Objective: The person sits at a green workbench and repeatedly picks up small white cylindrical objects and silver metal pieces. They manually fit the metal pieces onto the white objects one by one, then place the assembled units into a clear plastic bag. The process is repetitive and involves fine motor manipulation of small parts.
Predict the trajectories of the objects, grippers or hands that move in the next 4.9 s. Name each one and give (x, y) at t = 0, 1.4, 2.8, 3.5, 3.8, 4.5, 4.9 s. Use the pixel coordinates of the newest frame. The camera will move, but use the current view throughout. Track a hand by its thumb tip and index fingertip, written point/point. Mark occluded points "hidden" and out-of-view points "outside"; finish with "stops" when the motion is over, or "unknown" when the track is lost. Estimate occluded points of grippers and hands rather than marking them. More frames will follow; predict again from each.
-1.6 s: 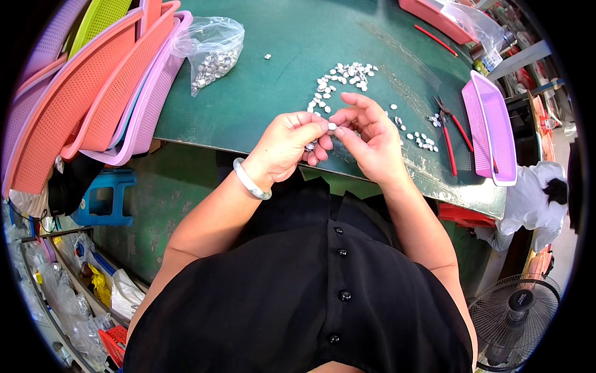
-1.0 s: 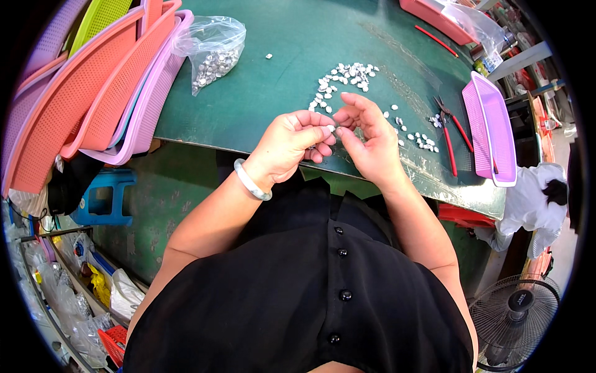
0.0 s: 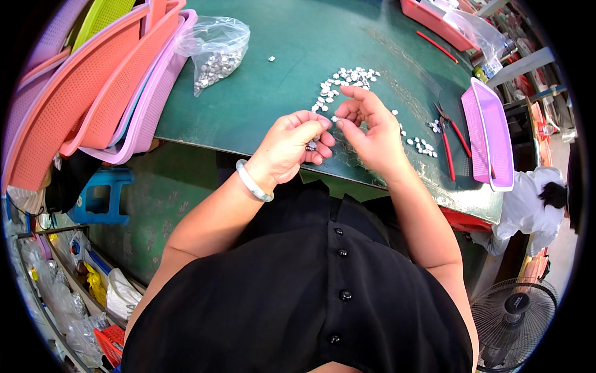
handful of small silver metal pieces: (312, 145) (311, 148) hidden (306, 140) (307, 139) (294, 129) (281, 125)
small white and silver piece: (334, 118) (330, 131) (326, 122) (324, 122) (323, 121) hidden hidden
left hand: (323, 121)/(328, 126) (323, 127)/(330, 127) (318, 119)/(320, 119) (316, 116)/(320, 122) (315, 116)/(319, 122) (297, 109)/(304, 110) (282, 108)/(295, 105)
right hand: (344, 122)/(344, 91) (342, 135)/(343, 102) (331, 120)/(330, 96) (334, 116)/(329, 100) (335, 118)/(330, 101) (329, 119)/(329, 94) (321, 127)/(318, 100)

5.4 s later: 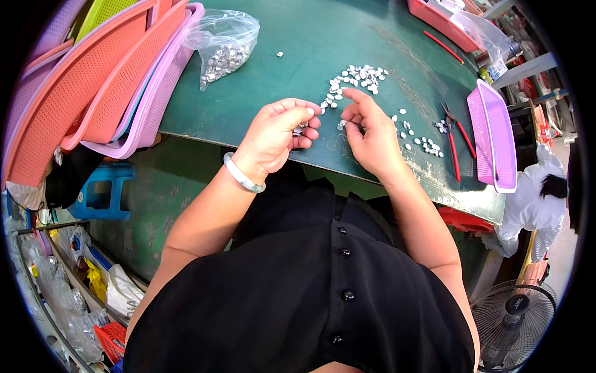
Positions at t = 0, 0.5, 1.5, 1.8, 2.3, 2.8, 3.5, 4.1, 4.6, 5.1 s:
handful of small silver metal pieces: (300, 129) (320, 138) (326, 139) (328, 138) (320, 126) (318, 134) (325, 135) stops
left hand: (309, 109)/(317, 112) (336, 117)/(340, 123) (344, 118)/(346, 126) (344, 116)/(348, 123) (326, 109)/(331, 113) (327, 124)/(336, 116) (339, 117)/(342, 121) (338, 113)/(341, 120) (338, 114)/(345, 119) (338, 114)/(341, 115)
right hand: (353, 126)/(347, 94) (354, 122)/(357, 86) (360, 123)/(362, 94) (358, 127)/(364, 92) (354, 131)/(350, 104) (359, 124)/(357, 95) (357, 127)/(356, 94) (357, 123)/(364, 89) (356, 126)/(363, 91) (358, 128)/(363, 95)

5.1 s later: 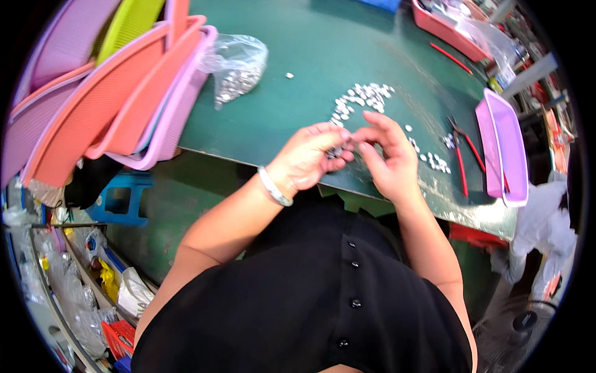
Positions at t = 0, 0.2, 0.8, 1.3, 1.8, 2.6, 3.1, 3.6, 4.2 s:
handful of small silver metal pieces: (334, 152) (321, 138) hidden hidden hidden hidden hidden hidden hidden
pile of small white oval pieces: (363, 98) (363, 98) (363, 98) (363, 98) (355, 98) (343, 97) (332, 117) (337, 129) (340, 131)
left hand: (342, 133)/(346, 134) (330, 118)/(333, 117) (216, 19)/(224, 21) (293, 31)/(292, 26) (388, 104)/(394, 98) (352, 133)/(355, 128) (318, 92)/(320, 79) (322, 113)/(332, 112) (329, 149)/(338, 145)
right hand: (362, 147)/(366, 114) (362, 152)/(363, 126) (357, 160)/(355, 142) (352, 161)/(349, 147) (350, 159)/(346, 148) (401, 153)/(401, 147) (367, 92)/(359, 80) (351, 114)/(342, 111) (363, 152)/(360, 130)

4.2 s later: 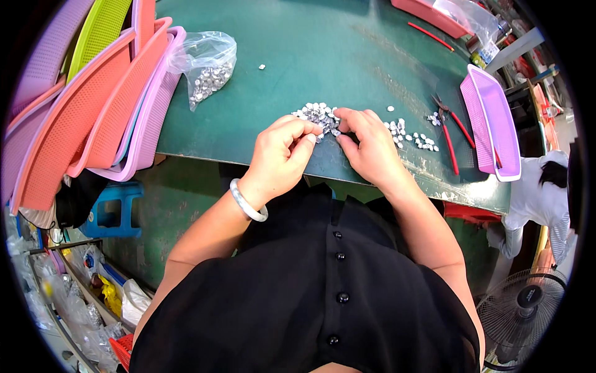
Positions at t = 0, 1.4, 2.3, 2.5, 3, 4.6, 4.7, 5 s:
stack of colourful plastic baskets: (93, 95) (93, 95) (67, 118) (66, 118) (62, 134) (95, 109) stops
small white and silver piece: hidden (343, 145) (334, 138) (335, 137) (335, 138) (335, 147) (335, 147) (343, 141)
left hand: (308, 138)/(318, 133) (338, 149)/(344, 146) (95, 170)/(110, 162) (104, 167)/(111, 164) (100, 181)/(106, 172) (327, 143)/(330, 149) (327, 143)/(330, 149) (324, 139)/(328, 147)
right hand: (345, 137)/(339, 116) (351, 149)/(348, 125) (344, 149)/(340, 135) (347, 146)/(343, 134) (347, 146)/(341, 132) (343, 155)/(350, 116) (344, 155)/(350, 116) (352, 147)/(355, 115)

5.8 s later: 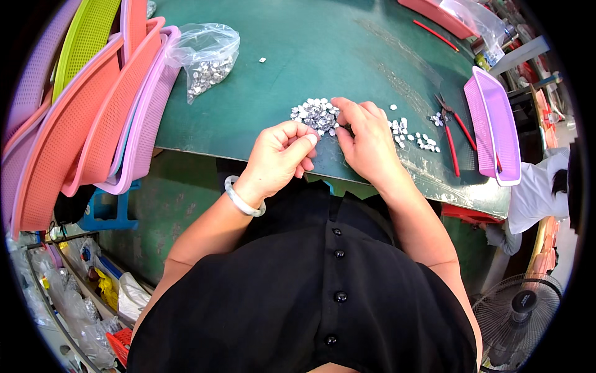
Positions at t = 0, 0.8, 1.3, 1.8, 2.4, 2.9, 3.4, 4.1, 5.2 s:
small white and silver piece: (332, 131) (332, 134) (332, 134) (332, 139) (310, 142) hidden hidden hidden hidden
left hand: (314, 136)/(317, 141) (324, 133)/(329, 141) (323, 132)/(329, 141) (324, 132)/(332, 141) (308, 130)/(319, 129) (316, 129)/(324, 134) (320, 131)/(327, 140) (321, 132)/(329, 139) (296, 118)/(305, 128)
right hand: (345, 130)/(336, 104) (342, 138)/(344, 101) (343, 136)/(344, 104) (340, 144)/(344, 105) (344, 138)/(340, 109) (343, 136)/(340, 105) (341, 139)/(343, 104) (339, 140)/(342, 104) (337, 133)/(332, 104)

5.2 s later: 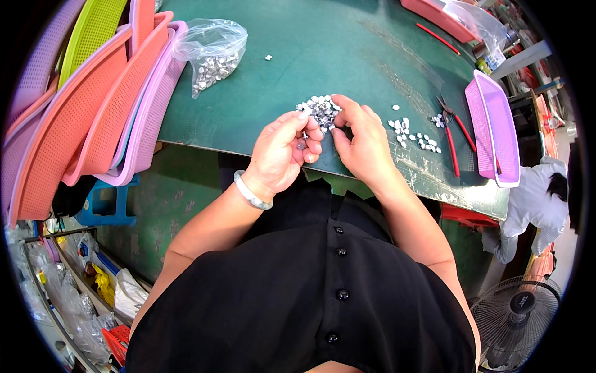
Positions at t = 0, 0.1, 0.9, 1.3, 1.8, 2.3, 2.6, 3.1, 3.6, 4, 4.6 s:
left hand: (300, 114)/(310, 125) (304, 115)/(312, 125) (312, 120)/(318, 127) (322, 125)/(328, 134) (325, 128)/(329, 137) (323, 126)/(330, 133) (320, 127)/(330, 128) (310, 122)/(318, 127) (327, 128)/(330, 136) (323, 127)/(329, 136) (320, 125)/(329, 133)
right hand: (340, 131)/(337, 102) (344, 131)/(339, 103) (349, 134)/(342, 104) (343, 135)/(345, 98) (345, 135)/(348, 100) (342, 136)/(347, 99) (347, 132)/(350, 97) (341, 133)/(335, 105) (342, 132)/(343, 100) stops

